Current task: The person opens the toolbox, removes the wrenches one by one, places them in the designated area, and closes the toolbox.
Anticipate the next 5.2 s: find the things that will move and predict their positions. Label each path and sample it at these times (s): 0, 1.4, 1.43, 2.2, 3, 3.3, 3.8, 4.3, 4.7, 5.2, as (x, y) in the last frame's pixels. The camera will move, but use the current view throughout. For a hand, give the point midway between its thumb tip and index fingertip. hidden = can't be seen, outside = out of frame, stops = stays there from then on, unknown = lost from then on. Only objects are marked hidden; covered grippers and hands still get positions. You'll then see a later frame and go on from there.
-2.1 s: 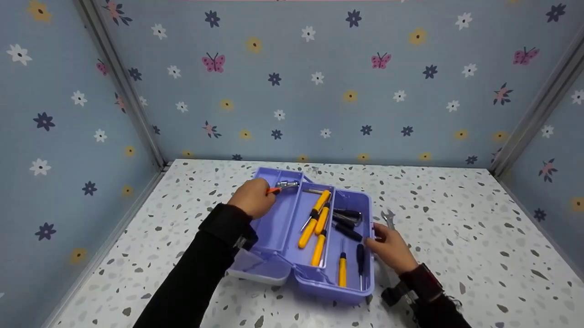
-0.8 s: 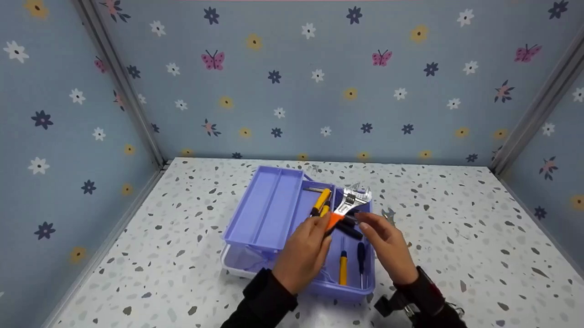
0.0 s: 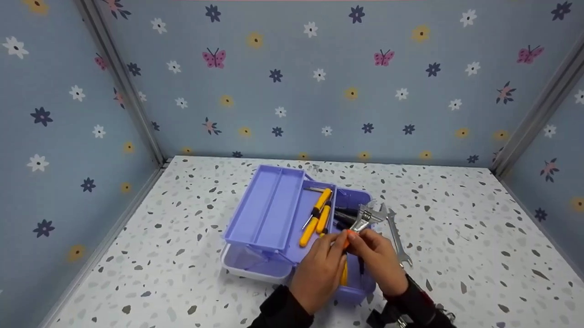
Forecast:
adjustable wrench with orange handle: (350, 237) (412, 217) (415, 215) (441, 217) (438, 233) (436, 234) (437, 236) (436, 238) stops
left hand: (340, 239) (252, 198) (249, 198) (231, 206) (229, 208) unknown
right hand: (340, 232) (404, 203) (407, 202) (428, 206) (426, 226) (426, 227) (426, 233) (428, 237) (428, 239) (412, 206)

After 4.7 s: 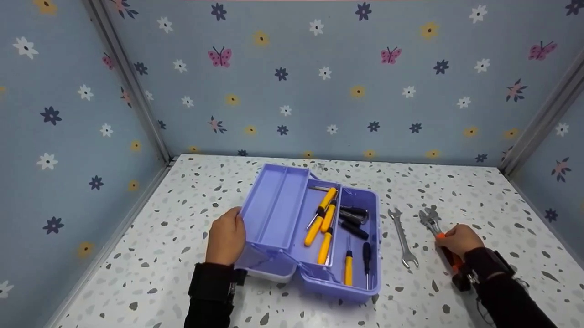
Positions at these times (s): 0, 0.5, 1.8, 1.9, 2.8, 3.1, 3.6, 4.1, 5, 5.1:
purple toolbox with white lid: (308, 231) (308, 231) (308, 231) (308, 231) (308, 231) (308, 231) (307, 229) (309, 226) (326, 225) (328, 225)
left hand: (235, 207) (235, 207) (235, 206) (234, 206) (239, 234) (235, 233) (233, 228) (233, 215) (274, 196) (282, 198)
right hand: (435, 239) (418, 206) (365, 225) stops

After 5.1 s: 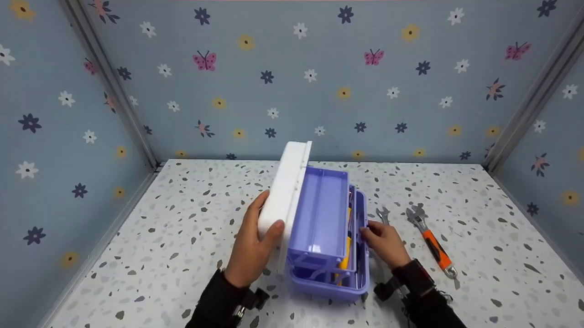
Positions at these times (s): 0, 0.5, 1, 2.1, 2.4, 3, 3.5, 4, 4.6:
purple toolbox with white lid: (315, 226) (327, 225) (330, 226) stops
left hand: (268, 200) (311, 212) (349, 238) (359, 253) stops
right hand: (353, 221) (358, 220) (358, 219) (360, 219) (360, 232) (363, 236) (371, 227) (367, 220) (363, 221)

